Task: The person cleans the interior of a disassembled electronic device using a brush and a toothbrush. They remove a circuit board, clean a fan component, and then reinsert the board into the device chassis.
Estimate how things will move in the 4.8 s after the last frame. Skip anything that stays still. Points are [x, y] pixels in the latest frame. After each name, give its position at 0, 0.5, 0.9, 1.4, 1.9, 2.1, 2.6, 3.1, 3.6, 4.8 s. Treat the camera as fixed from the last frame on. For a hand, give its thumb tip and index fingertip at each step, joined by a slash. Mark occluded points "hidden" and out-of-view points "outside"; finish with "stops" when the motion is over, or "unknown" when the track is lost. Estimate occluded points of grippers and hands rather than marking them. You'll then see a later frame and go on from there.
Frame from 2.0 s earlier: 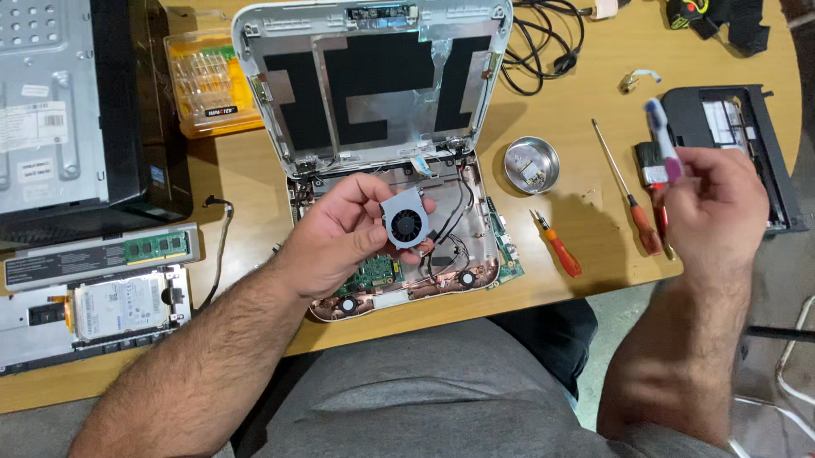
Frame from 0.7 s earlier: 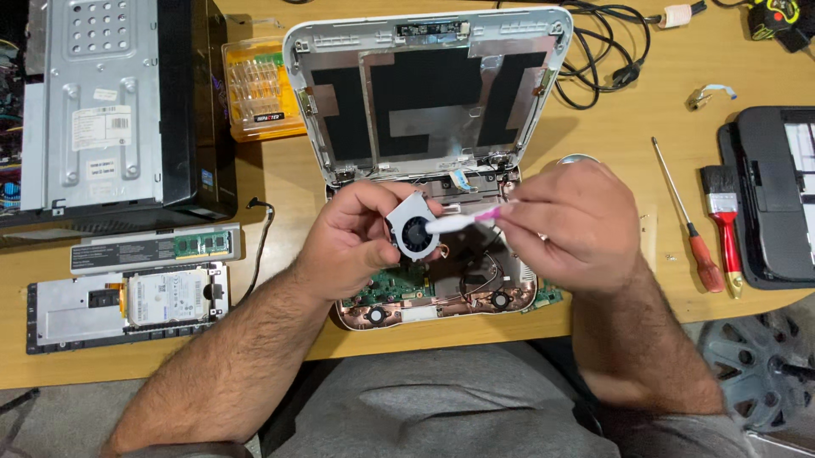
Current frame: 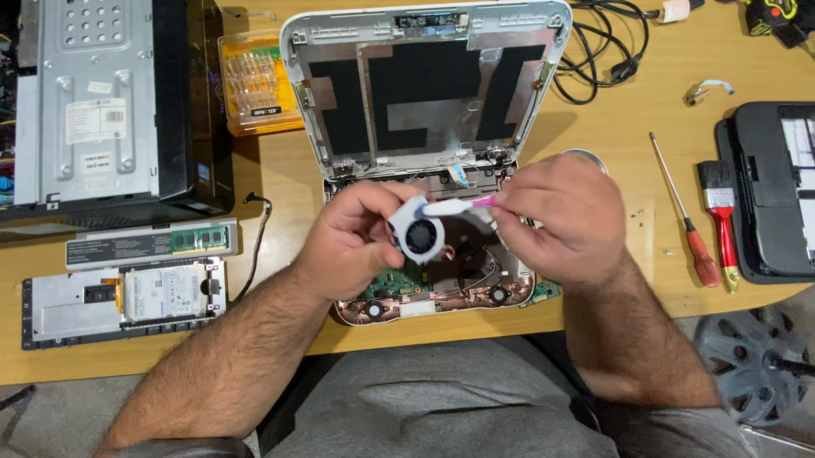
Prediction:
small silver and black cooling fan: [418, 232] [407, 207] [402, 205] [409, 214] [398, 204] [410, 214] [406, 208] [421, 235] [424, 235] [418, 225]
pink and white toothbrush: [488, 201] [464, 220] [467, 218] [476, 201] [468, 215] [462, 215] [464, 222] [509, 189] [486, 228] [485, 208]
left hand: [400, 259]/[397, 226] [399, 248]/[382, 215] [409, 252]/[382, 222] [415, 257]/[389, 228] [398, 249]/[377, 223] [417, 257]/[389, 229] [402, 248]/[379, 223] [412, 259]/[406, 224] [412, 257]/[405, 221] [412, 262]/[396, 227]
right hand: [492, 209]/[490, 204] [469, 231]/[465, 220] [475, 230]/[476, 222] [481, 210]/[476, 208] [472, 225]/[473, 220] [463, 224]/[466, 220] [467, 228]/[469, 224] [505, 193]/[512, 187] [488, 232]/[488, 228] [488, 213]/[485, 209]

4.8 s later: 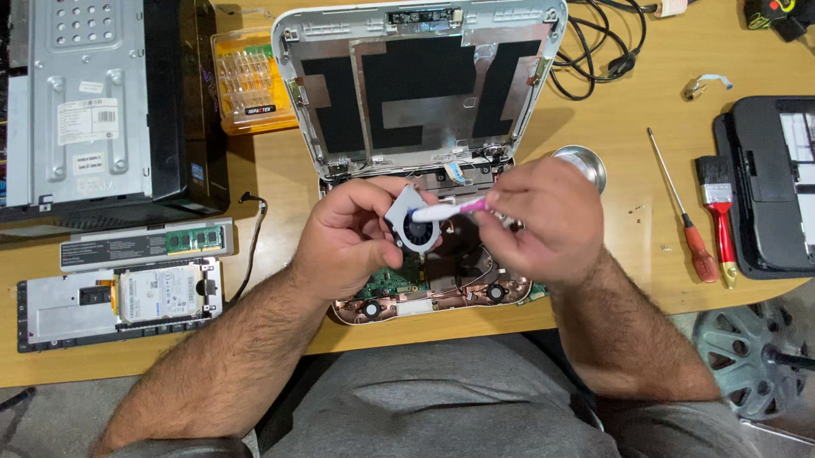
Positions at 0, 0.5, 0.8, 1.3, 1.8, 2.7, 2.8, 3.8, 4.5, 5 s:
small silver and black cooling fan: [413, 223] [420, 219] [433, 223] [441, 235] [434, 246] [426, 236] [413, 225] [415, 226] [430, 237] [433, 239]
pink and white toothbrush: [480, 205] [509, 234] [495, 247] [490, 247] [485, 253] [469, 223] [478, 205] [710, 168] [782, 240] [732, 229]
left hand: [407, 261]/[391, 225] [414, 232]/[390, 211] [432, 239]/[412, 213] [444, 259]/[423, 226] [441, 279]/[415, 244] [433, 263]/[406, 240] [422, 254]/[395, 234] [420, 252]/[392, 226] [428, 261]/[410, 234] [430, 262]/[413, 237]
right hand: [484, 210]/[481, 206] [475, 229]/[480, 212] [445, 243]/[444, 205] [453, 261]/[446, 202] [445, 271]/[437, 218] [475, 227]/[477, 214] [483, 217]/[481, 217] [625, 179]/[632, 173] [719, 240]/[713, 223] [701, 230]/[691, 222]

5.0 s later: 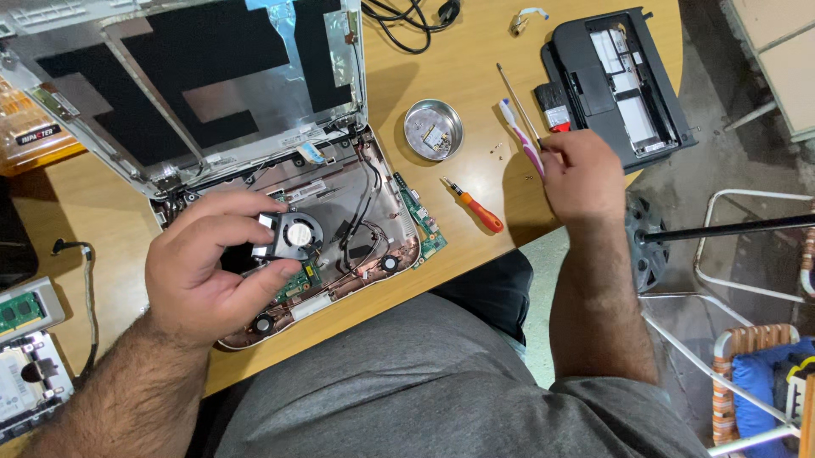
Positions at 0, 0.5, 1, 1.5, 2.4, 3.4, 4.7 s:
small silver and black cooling fan: [292, 235] [292, 236] [304, 246] [294, 243] [246, 219] [286, 209] [284, 219]
pink and white toothbrush: [531, 153] [497, 173] stops
red-handled paintbrush: [562, 129] [569, 144] [591, 107] [401, 246] [301, 185] [313, 193] [335, 201]
left hand: [297, 260]/[267, 240] [297, 263]/[269, 239] [305, 284]/[278, 248] [309, 279]/[265, 243] [253, 230]/[215, 181] [290, 229]/[270, 199] [278, 231]/[282, 207]
right hand: [550, 155]/[542, 150] [572, 154]/[568, 151] [600, 128]/[583, 119] [462, 235]/[467, 218] [393, 176]/[399, 163] [409, 189]/[401, 175] [423, 180]/[408, 181]

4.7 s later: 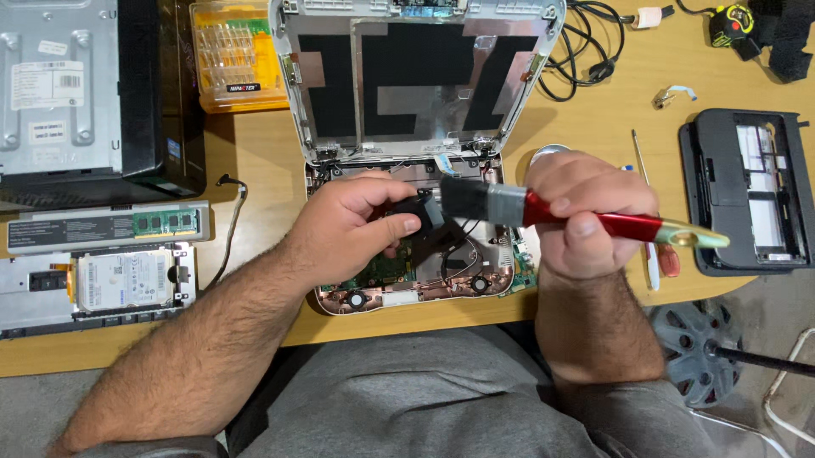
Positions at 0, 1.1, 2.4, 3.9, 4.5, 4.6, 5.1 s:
small silver and black cooling fan: [420, 212] [416, 206] [416, 216] [412, 208] [411, 210] [413, 210] [399, 194]
red-handled paintbrush: [554, 211] [542, 189] [504, 225] [504, 220] [518, 221] [499, 227] [525, 211]
left hand: [413, 221]/[421, 202] [410, 218]/[417, 200] [420, 221]/[426, 204] [410, 215]/[416, 200] [414, 215]/[420, 201] [412, 215]/[421, 200] [394, 189]/[414, 164]
right hand: [577, 216]/[556, 212] [556, 211]/[543, 192] [505, 228]/[499, 235] [516, 228]/[502, 232] [537, 234]/[523, 229] [508, 233]/[501, 244] [559, 218]/[539, 210]

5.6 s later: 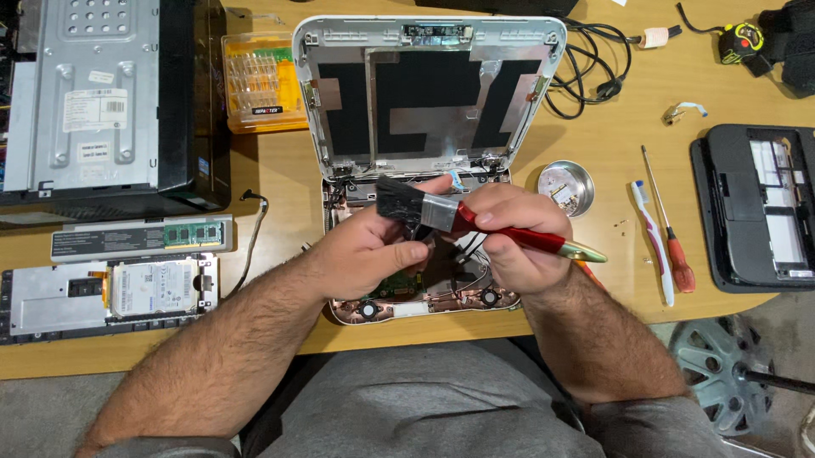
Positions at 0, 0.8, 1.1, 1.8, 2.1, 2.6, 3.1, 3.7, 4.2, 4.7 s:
small silver and black cooling fan: [415, 230] [417, 224] [414, 226] [416, 231] [419, 233] [424, 230] [415, 235] [418, 229] [390, 198] [389, 204]
red-handled paintbrush: [478, 223] [507, 254] [511, 252] [508, 253] [507, 246] [571, 207] [506, 238] [513, 247] [504, 241] [516, 215]
left hand: [424, 251]/[448, 200] [427, 262]/[422, 204] [421, 273]/[418, 210] [420, 274]/[421, 216] [425, 271]/[426, 213] [421, 274]/[424, 216] [443, 272]/[431, 212] [439, 271]/[417, 214] [377, 226]/[393, 184] [359, 233]/[391, 196]
right hand: [488, 239]/[482, 224] [519, 260]/[508, 261] [529, 259]/[517, 261] [525, 265]/[505, 266] [514, 261]/[495, 258] [607, 214]/[594, 198] [528, 248]/[514, 248] [538, 257]/[521, 256] [517, 257]/[511, 250] [528, 230]/[521, 227]

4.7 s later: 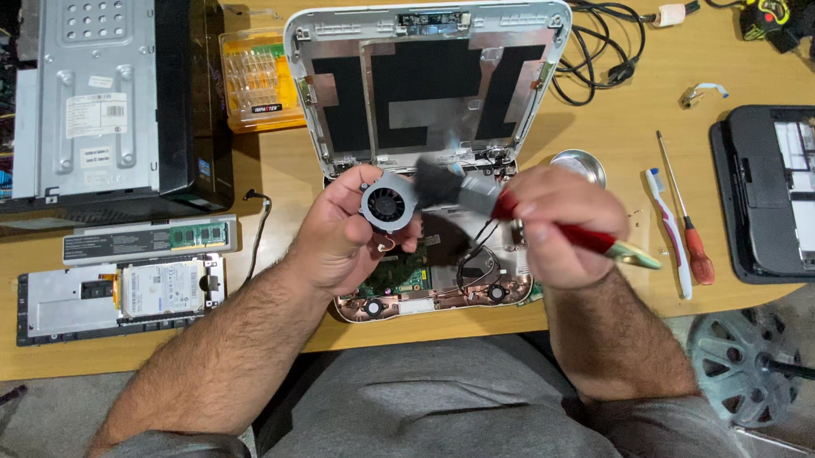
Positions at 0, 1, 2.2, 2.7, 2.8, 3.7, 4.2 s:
small silver and black cooling fan: [388, 202] [426, 235] [430, 242] [421, 232] stops
red-handled paintbrush: [520, 210] [470, 217] [559, 202] [516, 262] [528, 268] [526, 243] [524, 248]
left hand: [356, 233]/[391, 194] [431, 272]/[422, 218] [430, 274]/[426, 225] [426, 263]/[411, 226] [426, 263]/[412, 224] [436, 267]/[422, 234] [436, 266]/[420, 231]
right hand: [532, 225]/[525, 223] [441, 250]/[458, 240] [598, 227]/[578, 212] [535, 275]/[513, 270] [546, 281]/[524, 275] [542, 254]/[520, 249] [536, 265]/[519, 260]

